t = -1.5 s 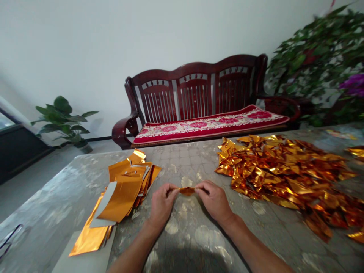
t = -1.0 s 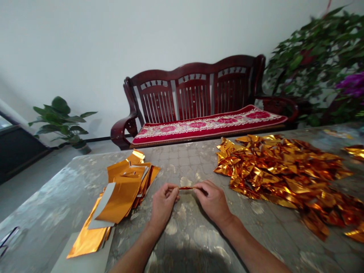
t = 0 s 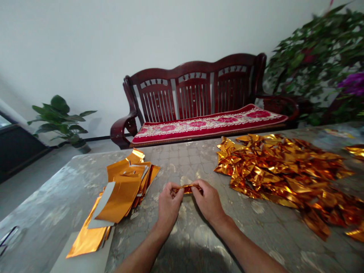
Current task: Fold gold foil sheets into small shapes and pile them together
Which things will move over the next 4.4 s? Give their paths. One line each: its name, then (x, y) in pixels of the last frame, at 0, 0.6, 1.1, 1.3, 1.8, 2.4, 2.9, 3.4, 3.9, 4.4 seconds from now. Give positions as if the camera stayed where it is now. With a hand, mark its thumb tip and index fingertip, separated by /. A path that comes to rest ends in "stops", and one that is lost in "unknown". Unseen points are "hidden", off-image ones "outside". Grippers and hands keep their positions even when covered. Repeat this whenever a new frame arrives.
folded gold foil piece: (187, 188) (187, 191) (187, 192) (187, 191) (186, 192) (186, 194) (187, 195) (186, 197) (187, 201) (185, 193)
left hand: (182, 189)/(180, 191) (184, 188)/(184, 191) (185, 189)/(184, 194) (184, 188)/(186, 191) (185, 190)/(183, 195) (187, 193)/(183, 197) (187, 194)/(185, 201) (185, 191)/(186, 199) (186, 194)/(187, 202) (182, 190)/(183, 190)
right hand: (195, 187)/(190, 188) (193, 187)/(188, 191) (193, 188)/(189, 193) (192, 189)/(188, 192) (191, 189)/(188, 193) (191, 193)/(188, 196) (192, 196)/(190, 200) (190, 192)/(190, 201) (189, 195)/(190, 204) (192, 190)/(185, 187)

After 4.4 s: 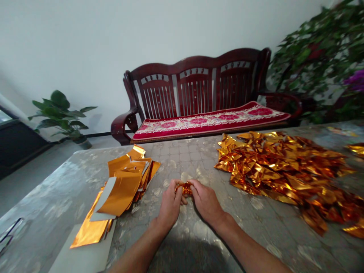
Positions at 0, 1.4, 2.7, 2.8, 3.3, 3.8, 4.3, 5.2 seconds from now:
folded gold foil piece: (186, 189) (183, 186) (187, 197) (187, 198) (186, 192) (191, 181) (186, 185) (185, 184)
right hand: (193, 186)/(186, 183) (190, 185)/(186, 184) (192, 189)/(191, 192) (191, 190)/(191, 193) (193, 188)/(188, 180) (197, 178)/(196, 174) (196, 180)/(193, 177) (191, 185)/(190, 187)

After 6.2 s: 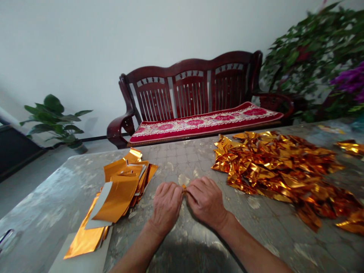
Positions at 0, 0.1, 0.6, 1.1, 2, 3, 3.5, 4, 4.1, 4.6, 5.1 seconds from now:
folded gold foil piece: (184, 188) (184, 188) (178, 187) (184, 187) (186, 188) (277, 164) hidden hidden hidden hidden hidden
left hand: (181, 191)/(182, 195) (181, 192)/(182, 195) (173, 187)/(176, 191) (176, 187)/(178, 186) (179, 186)/(181, 185) (182, 198)/(185, 197) (182, 198)/(185, 198) (182, 198)/(184, 197) (182, 198)/(184, 197) (182, 198)/(184, 198) (187, 200)/(186, 196)
right hand: (188, 190)/(190, 194) (189, 190)/(190, 195) (196, 185)/(190, 182) (192, 184)/(187, 187) (196, 186)/(193, 189) (290, 161)/(281, 161) (303, 169)/(296, 168) (321, 189)/(314, 183) (320, 191)/(310, 186) (318, 192)/(308, 186) (339, 202)/(333, 194)

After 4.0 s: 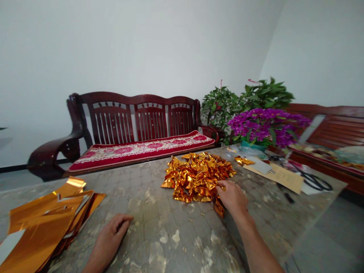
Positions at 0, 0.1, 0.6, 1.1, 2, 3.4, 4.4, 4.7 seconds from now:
folded gold foil ingot: hidden hidden hidden hidden (153, 209) (142, 207) (144, 209) (143, 211)
left hand: (129, 221)/(133, 221) (129, 221)/(132, 221) (129, 221)/(132, 221) (133, 220)/(133, 218) (150, 216)/(149, 217) (135, 224)/(138, 221) (141, 222)/(138, 222) (141, 222)/(137, 224)
right hand: (220, 186)/(218, 183) (220, 188)/(217, 186) (220, 188)/(216, 186) (218, 190)/(215, 186) (169, 212)/(163, 208) (140, 217)/(149, 200) (145, 219)/(150, 194) (145, 222)/(147, 196)

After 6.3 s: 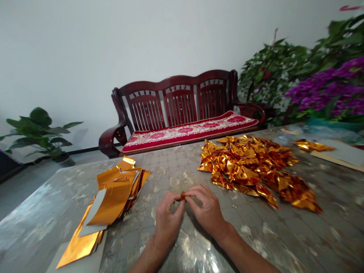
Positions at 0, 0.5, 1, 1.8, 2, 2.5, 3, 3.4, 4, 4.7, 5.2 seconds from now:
folded gold foil ingot: (182, 197) (184, 200) (184, 202) (188, 190) (187, 190) (188, 193) (234, 167) hidden hidden hidden hidden
gold foil sheet with grey back: (111, 204) (111, 204) (111, 204) (111, 204) (111, 204) (111, 204) (111, 204) (111, 204) (111, 204) (108, 204) (97, 208)
left hand: (183, 200)/(184, 201) (182, 199)/(183, 200) (182, 200)/(183, 204) (174, 193)/(175, 186) (185, 198)/(181, 186) (183, 197)/(184, 193) (183, 199)/(180, 192) (184, 199)/(181, 193) (147, 179)/(143, 170) (103, 207)/(104, 204) (112, 208)/(112, 206)
right hand: (188, 196)/(185, 197) (189, 196)/(187, 201) (189, 199)/(188, 203) (196, 187)/(194, 188) (195, 187)/(192, 187) (197, 195)/(192, 185) (234, 169)/(231, 166) (275, 171)/(274, 166) (215, 186)/(204, 181) (202, 188)/(199, 188) (202, 189)/(199, 188)

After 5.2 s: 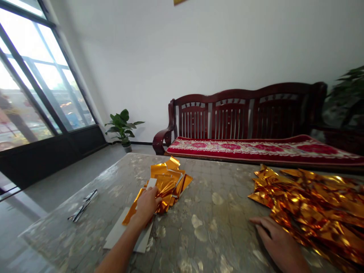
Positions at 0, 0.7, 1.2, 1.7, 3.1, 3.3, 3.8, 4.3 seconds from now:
gold foil sheet with grey back: (155, 193) (212, 209) (240, 213) (230, 211) (228, 210) (228, 210) stops
left hand: (159, 197)/(159, 196) (199, 213)/(199, 216) (215, 211)/(215, 195) (217, 226)/(218, 230) (213, 220)/(209, 224) stops
right hand: (256, 224)/(250, 222) (233, 232)/(227, 213) (251, 234)/(234, 219) (240, 232)/(234, 222) (240, 228)/(242, 233) (238, 227)/(241, 232) (237, 224)/(241, 230) (235, 223)/(243, 232)

